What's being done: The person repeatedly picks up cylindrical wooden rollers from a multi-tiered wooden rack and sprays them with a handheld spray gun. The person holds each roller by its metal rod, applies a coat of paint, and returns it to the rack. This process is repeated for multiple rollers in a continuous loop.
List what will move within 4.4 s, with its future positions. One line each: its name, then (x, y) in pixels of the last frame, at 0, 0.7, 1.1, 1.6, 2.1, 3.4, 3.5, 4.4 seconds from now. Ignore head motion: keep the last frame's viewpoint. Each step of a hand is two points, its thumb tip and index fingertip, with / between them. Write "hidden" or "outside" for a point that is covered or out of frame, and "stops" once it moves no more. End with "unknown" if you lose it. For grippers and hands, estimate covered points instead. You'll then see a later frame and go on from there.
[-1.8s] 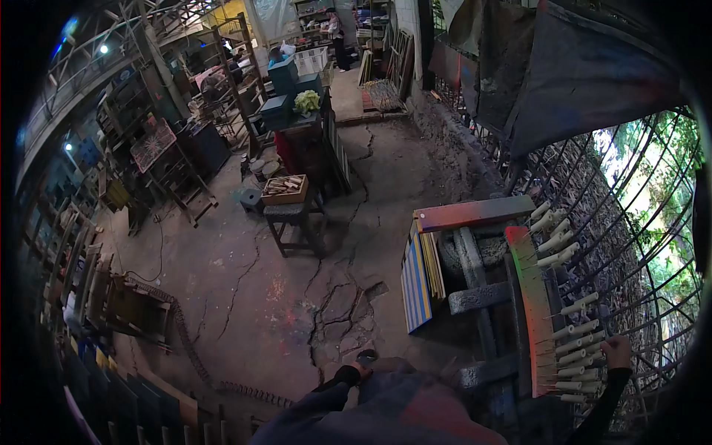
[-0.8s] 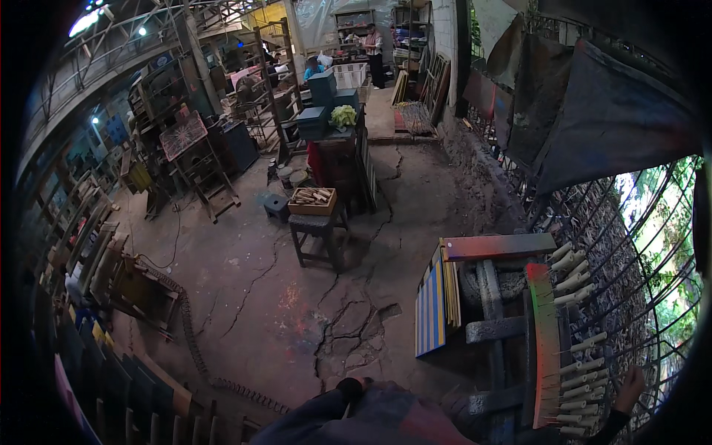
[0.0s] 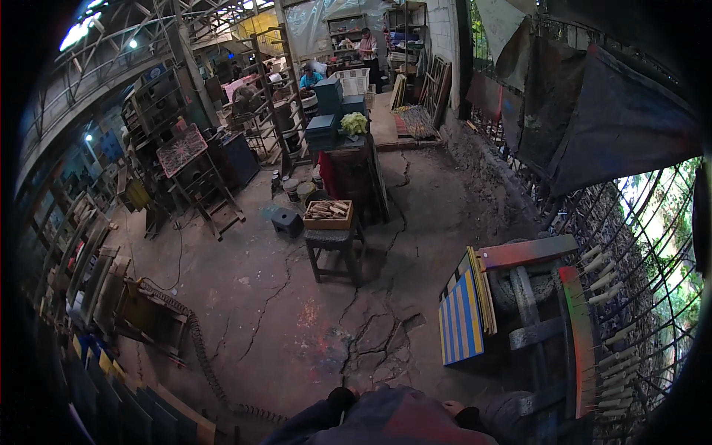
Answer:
left hand: (360, 396)/(357, 398) (362, 401)/(357, 399) (379, 389)/(374, 390) (368, 395)/(361, 395) (366, 399)/(358, 399) (375, 388)/(371, 390) (372, 390)/(370, 387) (356, 389)/(349, 386)
right hand: (437, 405)/(439, 406) (441, 416)/(437, 412) (439, 414)/(437, 408) (436, 404)/(441, 398) (434, 403)/(438, 402) (452, 409)/(459, 418) (450, 407)/(456, 413) (446, 404)/(451, 407)

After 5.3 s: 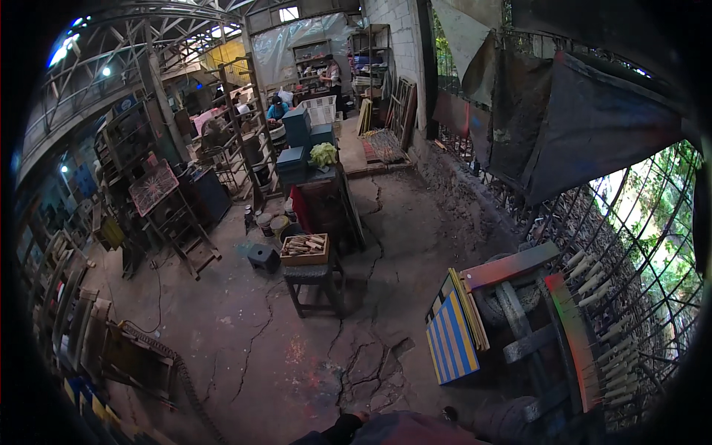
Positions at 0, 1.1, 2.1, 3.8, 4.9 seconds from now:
left hand: (372, 418)/(368, 417) (397, 398)/(389, 394) (411, 392)/(404, 390) (425, 398)/(416, 401) (514, 364)/(506, 364)
right hand: (454, 427)/(454, 429) (638, 362)/(640, 360) (624, 339)/(625, 339) (627, 346)/(628, 341) outside

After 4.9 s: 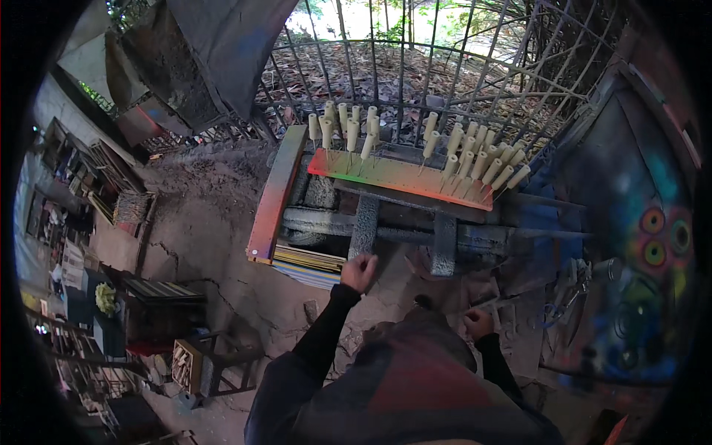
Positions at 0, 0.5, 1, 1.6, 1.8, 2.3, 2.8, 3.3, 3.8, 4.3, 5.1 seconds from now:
metal spray gun with paint cup: (578, 284) (578, 284) (578, 284) (585, 278) (581, 272) (602, 276) (628, 294) (631, 294) (639, 289) (627, 292) (632, 286)
pale wooden roller on metal rod: (367, 146) (362, 148) (354, 150) (424, 267) (441, 260) (518, 255) (562, 238) (577, 230) (581, 232) stops
left hand: (374, 260)/(370, 265) (358, 177)/(353, 172) (351, 178)/(350, 177) (413, 299)/(414, 298) (427, 298)/(427, 296) (488, 298)/(489, 294) (523, 270)/(524, 269) (538, 260)/(538, 260) stops
right hand: (464, 318)/(465, 314) (484, 336)/(485, 334) (491, 326)/(492, 324) (570, 293)/(578, 295) (566, 284)/(574, 285) (586, 291)/(581, 296) (602, 314)/(595, 314) (597, 320)/(605, 304) (605, 314)/(612, 300) (593, 323)/(601, 305) (599, 318)/(607, 302)

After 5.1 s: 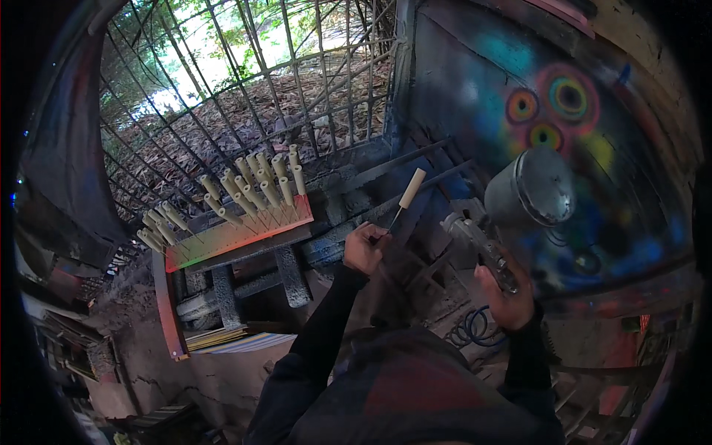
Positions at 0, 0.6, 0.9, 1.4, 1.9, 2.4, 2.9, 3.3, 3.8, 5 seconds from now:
metal spray gun with paint cup: (489, 226) (494, 227) (485, 238) (500, 217) (443, 255) (418, 281) (418, 276) (406, 269) (409, 276) (400, 278)
pale wooden roller on metal rod: (412, 188) (414, 188) (416, 187) (384, 197) (189, 246) (205, 224) (218, 222) (215, 219) (220, 222) (225, 220)
left hand: (387, 237)/(383, 236) (385, 236)/(382, 236) (385, 235)/(381, 234) (368, 246)/(363, 246) (241, 256)/(239, 256) (246, 238)/(245, 239) (251, 240)/(248, 241) (250, 240)/(247, 241) (247, 241)/(248, 238) (247, 230)/(246, 228)
right hand: (481, 274)/(487, 247) (484, 273)/(490, 244) (479, 284)/(483, 254) (492, 256)/(488, 244) (430, 281)/(427, 274) (404, 300)/(400, 306) (404, 297)/(400, 300) (393, 292)/(393, 297) (395, 297)/(392, 305) (384, 306)/(386, 303)

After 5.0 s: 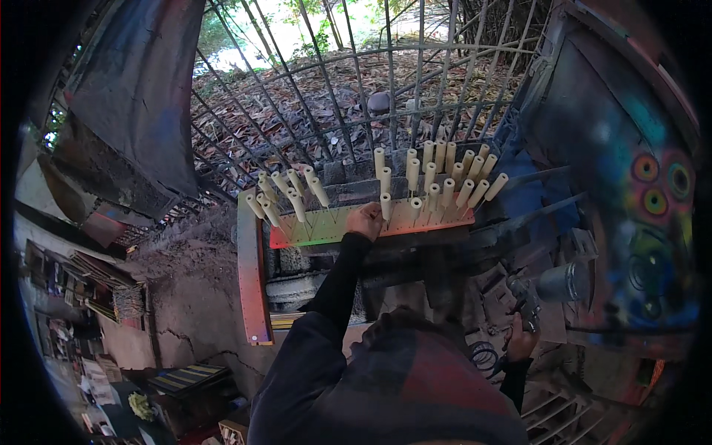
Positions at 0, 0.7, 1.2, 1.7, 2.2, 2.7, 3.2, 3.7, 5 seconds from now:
metal spray gun with paint cup: (534, 294) (535, 294) (537, 295) (575, 296) (625, 298) (618, 303) (622, 295) (634, 294) (620, 297)
pale wooden roller on metal rod: (319, 191) (319, 191) (325, 194) (425, 220) (592, 232) (610, 238) (614, 236) (617, 241) (594, 237)
left hand: (382, 214)/(380, 212) (349, 220)/(344, 219) (335, 219)/(334, 218) (410, 249)/(412, 242) (529, 259)/(531, 258) (549, 262)/(548, 261) (554, 261)/(554, 259) (555, 263)/(555, 261) (530, 263)/(530, 259)
right hand: (515, 317)/(514, 315) (520, 313)/(517, 318) (523, 316)/(520, 318) (559, 322)/(556, 315) (608, 325)/(614, 310) (602, 328)/(614, 309) (607, 321)/(617, 302) (618, 318)/(627, 301) (604, 322)/(604, 313)

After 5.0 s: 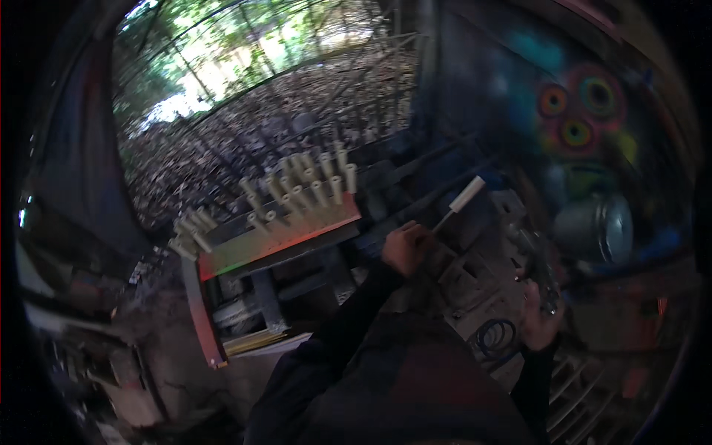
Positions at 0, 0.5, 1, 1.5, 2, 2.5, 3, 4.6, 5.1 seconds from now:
metal spray gun with paint cup: (545, 251) (493, 271) (453, 283) (446, 284) (446, 287) (449, 289) (515, 281) (549, 282) (557, 277)
pale wooden roller on metal rod: (467, 194) (222, 233) (233, 199) stops
pale wooden roller on metal rod: (200, 239) (200, 239) (200, 239) (200, 239) (200, 239) (203, 241) (413, 220) (501, 213) (499, 209)
left hand: (426, 241)/(425, 237) (270, 249)/(268, 248) (265, 223)/(266, 223) (270, 224)/(269, 225) (243, 255)/(239, 259) (229, 260)/(229, 260) (395, 271)/(397, 265) (451, 255)/(452, 251) (446, 250)/(448, 245)
right hand: (530, 286)/(529, 275) (485, 294)/(481, 294) (444, 307)/(444, 306) (436, 308)/(437, 312) (437, 312)/(439, 314) (443, 315)/(443, 323) (497, 315)/(493, 307) (525, 312)/(539, 291) (530, 308)/(546, 286)

